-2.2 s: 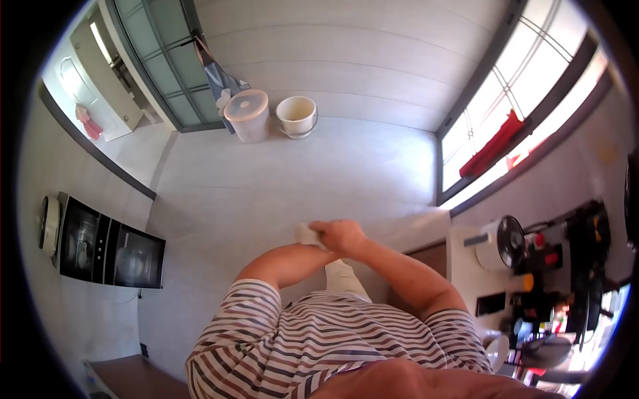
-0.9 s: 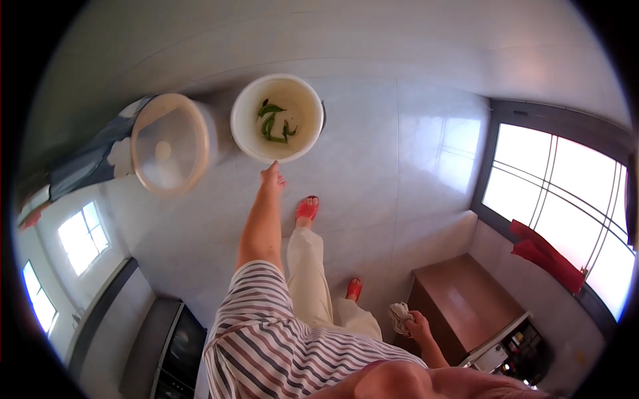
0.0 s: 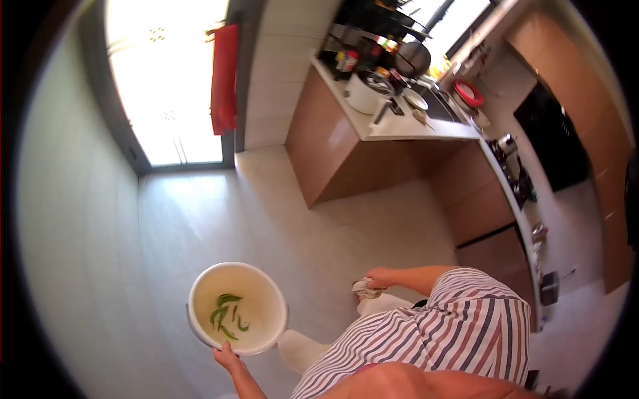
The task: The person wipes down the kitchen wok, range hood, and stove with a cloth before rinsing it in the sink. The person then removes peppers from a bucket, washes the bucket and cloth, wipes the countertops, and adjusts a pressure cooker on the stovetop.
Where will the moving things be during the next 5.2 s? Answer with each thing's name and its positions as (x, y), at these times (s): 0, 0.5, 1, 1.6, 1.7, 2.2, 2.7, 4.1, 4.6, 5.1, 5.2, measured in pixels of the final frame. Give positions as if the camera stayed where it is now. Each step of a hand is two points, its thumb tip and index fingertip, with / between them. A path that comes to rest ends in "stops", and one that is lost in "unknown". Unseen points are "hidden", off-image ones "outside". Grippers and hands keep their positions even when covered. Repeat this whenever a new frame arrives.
white plastic bucket: (238, 308) (309, 265) (357, 260) (421, 199) (447, 181) (484, 126) (483, 113) (481, 115) (482, 112) (474, 115) (472, 117)
off-white cleaning cloth: (365, 288) (458, 208) (474, 134) (466, 127) stops
bunch of green peppers: (226, 314) (320, 267) (373, 269) (428, 195) (453, 177) (493, 122) (452, 130) (455, 146) (454, 144) (470, 135) (478, 116)
left hand: (226, 342)/(220, 339) (299, 281)/(293, 281) (364, 253)/(356, 254) (461, 201)/(456, 200) (483, 175)/(481, 174) (506, 118)/(506, 119) (498, 107)/(499, 108) (494, 106)/(493, 108) (493, 102)/(493, 103) (492, 105)/(492, 105) (493, 108)/(493, 109)
right hand: (368, 288)/(369, 286) (464, 208)/(462, 208) (479, 134)/(477, 134) (471, 123)/(469, 120) (470, 113)/(468, 110) (479, 123)/(476, 121) (453, 120)/(450, 118) (455, 138)/(452, 142) (454, 140)/(451, 141) (467, 130)/(465, 131) (474, 112)/(473, 112)

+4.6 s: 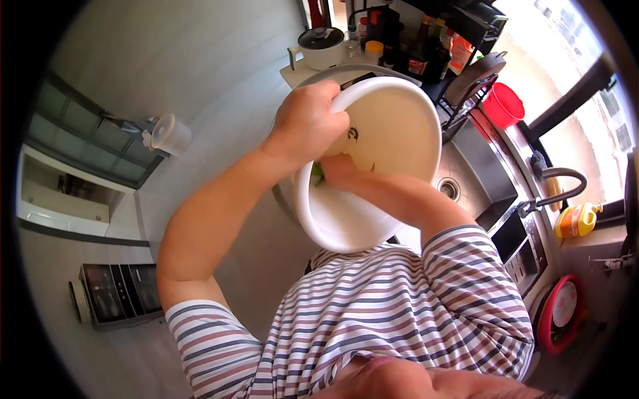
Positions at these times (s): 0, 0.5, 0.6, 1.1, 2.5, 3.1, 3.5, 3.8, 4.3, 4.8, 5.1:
white plastic bucket: (365, 165) (374, 160) (360, 154) (305, 170) (280, 161) (396, 110) (504, 175) (514, 195) (518, 215) stops
bunch of green peppers: (319, 173) (317, 174) (343, 153) (530, 86) (506, 109) stops
single green pepper: hidden (397, 151) (417, 141) hidden (490, 127) hidden hidden hidden hidden hidden hidden
left hand: (340, 114)/(330, 112) (321, 110)/(315, 107) (301, 109)/(295, 108) (238, 149)/(233, 145) (221, 149)/(212, 148) (325, 39)/(321, 35) (490, 109)/(487, 106) (512, 144)/(509, 140) (513, 173)/(512, 169) (512, 175)/(511, 170) (511, 177)/(510, 174)
right hand: (328, 171)/(328, 169) (338, 174)/(335, 169) (366, 153)/(358, 143) (523, 84)/(525, 86) (495, 123)/(495, 121) (525, 191)/(525, 190) (528, 219)/(528, 219) (530, 233)/(529, 232) (528, 192)/(523, 190) (481, 180)/(478, 178) (462, 202)/(461, 201)

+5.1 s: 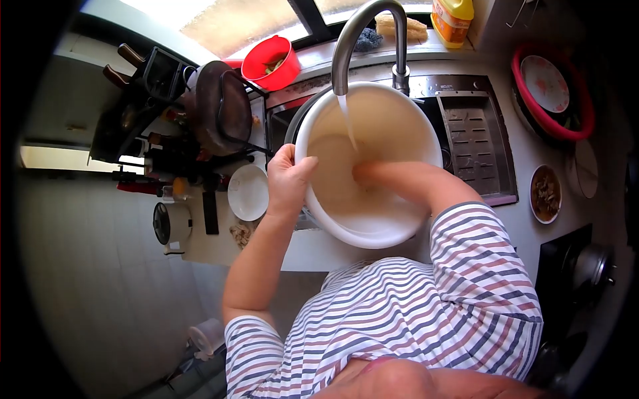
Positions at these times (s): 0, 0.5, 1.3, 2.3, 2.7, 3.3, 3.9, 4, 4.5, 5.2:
white plastic bucket: (367, 165) (371, 167) (374, 174) (363, 156) (359, 157) (359, 157) (343, 160) (343, 162) (314, 206) (298, 222)
left hand: (313, 159)/(309, 158) (317, 159)/(313, 158) (321, 167)/(317, 164) (309, 150)/(305, 147) (312, 153)/(308, 148) (315, 150)/(311, 148) (286, 147)/(282, 158) (277, 149)/(274, 161) (211, 203)/(218, 211) (236, 155)/(246, 157)
right hand: (353, 170)/(353, 168) (346, 164)/(346, 162) (345, 163)/(346, 160) (317, 146)/(317, 147) (324, 167)/(319, 167) (339, 155)/(337, 154) (406, 112)/(406, 116) (408, 105)/(409, 108) (391, 131)/(393, 125) (344, 200)/(345, 206)

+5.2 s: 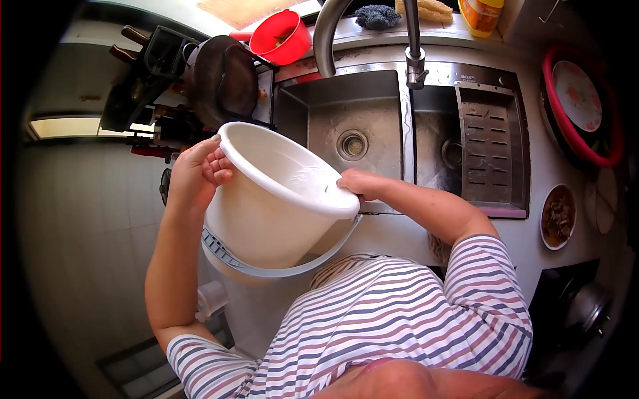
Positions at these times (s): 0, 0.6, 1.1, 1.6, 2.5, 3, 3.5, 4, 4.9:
white plastic bucket: (280, 204) (281, 199) (267, 198) (231, 212) (333, 143) (337, 149) stops
off-white cleaning cloth: (438, 247) (438, 247) (438, 247) (438, 247) (438, 247) (408, 195) (333, 119) (350, 139) (278, 173)
left hand: (214, 137)/(226, 139) (239, 112)/(246, 118) (221, 124)/(230, 131) (157, 229)/(159, 229) (271, 120)/(269, 117) (286, 131)/(285, 128) (286, 126)/(287, 129) (276, 118)/(286, 124) (266, 113)/(290, 113)
right hand: (338, 185)/(338, 192) (338, 198)/(343, 203) (332, 198)/(330, 204) (364, 142)/(364, 131) (453, 178)/(463, 173) (418, 203)/(423, 188) (351, 108)/(352, 110) (361, 120)/(360, 118) (288, 187)/(278, 178)

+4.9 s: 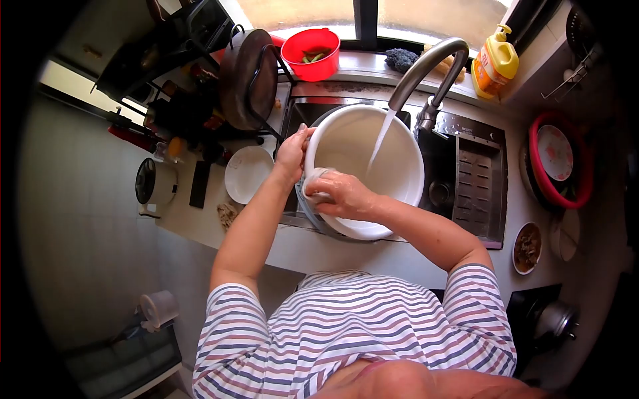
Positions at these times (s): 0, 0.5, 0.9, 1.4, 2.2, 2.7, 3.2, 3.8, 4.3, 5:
off-white cleaning cloth: (318, 187) (367, 131) (396, 178) (400, 159) (376, 209) (376, 195) (338, 213) (351, 221) (336, 202) (334, 214)
left hand: (299, 124)/(321, 131) (327, 145)/(326, 132) (324, 144)/(322, 133) (318, 139)/(323, 137) (324, 148)/(321, 139) stops
right hand: (320, 202)/(311, 191) (375, 112)/(377, 106) (425, 179)/(429, 179) (405, 146)/(404, 140) (412, 213)/(411, 210) (389, 222)/(386, 219) (356, 238)/(351, 230) (349, 244)/(351, 237) (349, 213)/(345, 210) (339, 213)/(340, 210)

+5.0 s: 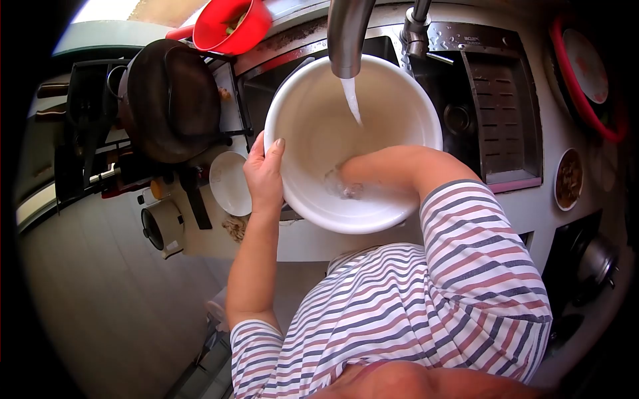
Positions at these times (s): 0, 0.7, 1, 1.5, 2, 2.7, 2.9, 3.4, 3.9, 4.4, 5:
white plastic bucket: (352, 145) (353, 151) (352, 153) (351, 151) (350, 147) (356, 148) (357, 148) (357, 147) (358, 146) (356, 148) (327, 166)
off-white cleaning cloth: (341, 184) (320, 175) (393, 158) (368, 141) (353, 131) (431, 151) (431, 124) (448, 128) (443, 133) (441, 159) (430, 99)
left hand: (281, 140)/(279, 127) (280, 133)/(281, 122) (283, 134)/(284, 118) (283, 131)/(283, 118) (285, 137)/(282, 121) (285, 143)/(287, 127) (284, 152)/(286, 134) (281, 150)/(282, 135) (282, 154)/(284, 137) (281, 155)/(283, 137) (231, 162)/(225, 114)
right hand: (346, 180)/(347, 174) (330, 200)/(330, 199) (432, 134)/(426, 127) (393, 152)/(391, 149) (351, 143)/(344, 139) (441, 171)/(430, 163) (442, 141)/(438, 130) (441, 147)/(444, 119) (444, 145)/(443, 132) (445, 168)/(440, 157) (429, 98)/(426, 87)

